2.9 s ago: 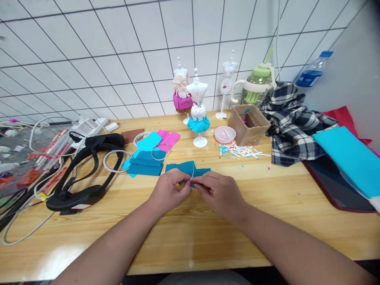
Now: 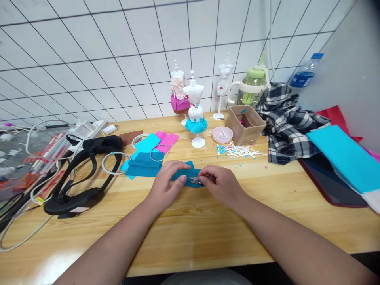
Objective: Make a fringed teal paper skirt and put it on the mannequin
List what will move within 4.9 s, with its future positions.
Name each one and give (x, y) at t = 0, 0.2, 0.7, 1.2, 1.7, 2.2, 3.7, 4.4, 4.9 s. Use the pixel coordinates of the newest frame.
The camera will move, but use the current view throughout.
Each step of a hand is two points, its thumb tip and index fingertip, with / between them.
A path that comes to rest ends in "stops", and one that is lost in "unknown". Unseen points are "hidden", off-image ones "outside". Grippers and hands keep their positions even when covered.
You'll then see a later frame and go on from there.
black thread snips: (198, 181) (199, 182) (198, 182) (200, 183) (200, 183) hidden (202, 181) (201, 170) (202, 168)
teal paper strip: (193, 177) (193, 177) (193, 177) (193, 177) (193, 177) (193, 177) (199, 177) (187, 205) (186, 191)
left hand: (187, 177)/(191, 172) (195, 185)/(193, 179) (192, 182)/(195, 183) (197, 186)/(194, 189) (210, 194)/(208, 181) (227, 189)/(222, 177) (191, 179)/(189, 170) (196, 201)/(198, 185) (192, 190)/(188, 188)
right hand: (201, 178)/(199, 181) (201, 180)/(198, 181) (200, 179)/(196, 182) (207, 183)/(205, 190) (226, 160)/(226, 163) (228, 161)/(228, 164) (208, 182)/(210, 178) (210, 169)/(211, 170) (195, 194)/(195, 192)

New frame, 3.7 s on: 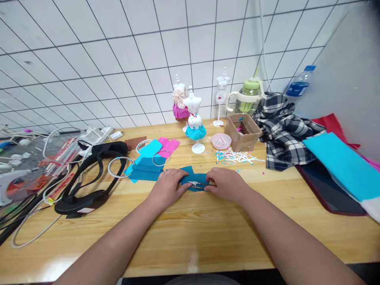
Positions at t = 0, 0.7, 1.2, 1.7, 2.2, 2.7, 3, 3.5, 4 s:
black thread snips: (199, 185) (197, 175) (194, 173) stops
teal paper strip: (195, 181) (183, 206) (183, 194) (185, 184) (185, 181) (188, 182) stops
left hand: (190, 183)/(188, 175) (194, 205)/(197, 189) (190, 194)/(187, 192) (193, 199)/(192, 195) (192, 194)/(193, 193) (190, 186)/(190, 181) (192, 191)/(194, 190) (193, 192)/(194, 184) (191, 185)/(188, 188)
right hand: (206, 187)/(208, 183) (208, 174)/(209, 175) (193, 198)/(193, 196) (198, 194)/(198, 192) (197, 189)/(196, 191) (200, 187)/(197, 185) (202, 187)/(198, 186) (200, 187)/(197, 188) (200, 186)/(196, 179)

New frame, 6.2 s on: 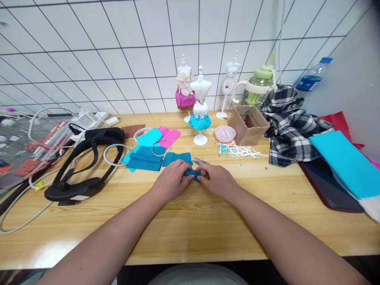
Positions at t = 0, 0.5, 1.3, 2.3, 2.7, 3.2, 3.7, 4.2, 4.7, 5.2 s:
teal paper strip: (192, 174) (191, 174) (190, 172) (192, 172) (193, 171) (191, 172) (190, 172) (190, 177) (194, 180) (195, 184)
left hand: (193, 175)/(192, 169) (193, 177)/(194, 173) (191, 176)/(192, 170) (194, 172)/(189, 173) (196, 176)/(193, 169) (196, 176)/(192, 172) (191, 175)/(191, 170) (194, 180)/(190, 180) (196, 182)/(196, 183) (196, 192)/(197, 188)
right hand: (200, 177)/(196, 172) (199, 178)/(195, 172) (197, 178)/(195, 161) (197, 175)/(194, 164) (198, 175)/(194, 165) (197, 173)/(197, 173) (200, 171)/(196, 172) (198, 173)/(194, 167) (198, 177)/(198, 177) (198, 180)/(195, 181)

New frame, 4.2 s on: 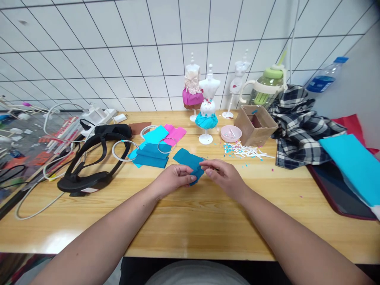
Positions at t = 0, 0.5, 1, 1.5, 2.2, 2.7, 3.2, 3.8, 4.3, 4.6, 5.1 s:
black thread snips: (208, 162) (208, 162) (208, 162) (208, 162) (208, 162) (208, 162) (214, 164) (220, 167) (197, 172) (197, 187) (198, 188)
teal paper strip: (195, 175) (199, 178) (199, 183) (195, 170) (193, 169) (194, 168) (193, 163) (181, 158) (181, 158) (185, 160) (188, 161)
left hand: (199, 178)/(196, 178) (201, 180)/(201, 181) (201, 190)/(202, 186) (196, 169)/(190, 170) (199, 169)/(199, 169) (198, 165)/(193, 173) (195, 165)/(193, 163) (188, 160)/(185, 160) (188, 159)/(185, 161) (191, 161)/(188, 162) (193, 162)/(190, 162)
right hand: (204, 171)/(199, 165) (203, 176)/(203, 175) (203, 178)/(200, 179) (196, 179)/(198, 176) (199, 175)/(198, 173) (200, 173)/(201, 174) (207, 165)/(206, 161) (224, 172)/(222, 167) (196, 175)/(192, 179) (194, 176)/(192, 184) (192, 177)/(193, 185)

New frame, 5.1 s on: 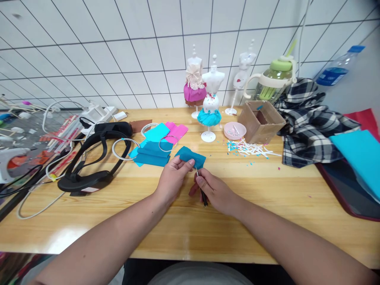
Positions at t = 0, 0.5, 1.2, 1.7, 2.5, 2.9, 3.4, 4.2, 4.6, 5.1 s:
black thread snips: (202, 188) (202, 188) (202, 178) (202, 179) (205, 188) (205, 188) (204, 188) (206, 189) stops
right hand: (194, 176)/(196, 184) (194, 179)/(195, 186) (201, 174)/(201, 186) (199, 176)/(204, 187) (198, 176)/(197, 186) (198, 175)/(198, 185) (197, 176)/(198, 184) (198, 177)/(200, 186) (199, 176)/(199, 186) (199, 176)/(202, 187)

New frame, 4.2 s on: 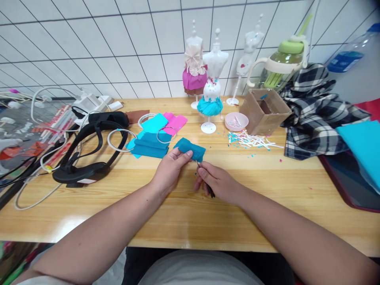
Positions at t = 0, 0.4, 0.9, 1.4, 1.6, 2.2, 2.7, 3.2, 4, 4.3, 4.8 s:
black thread snips: (205, 180) (207, 180) (208, 181) (206, 178) (207, 180) (204, 180) (204, 179) (203, 173) stops

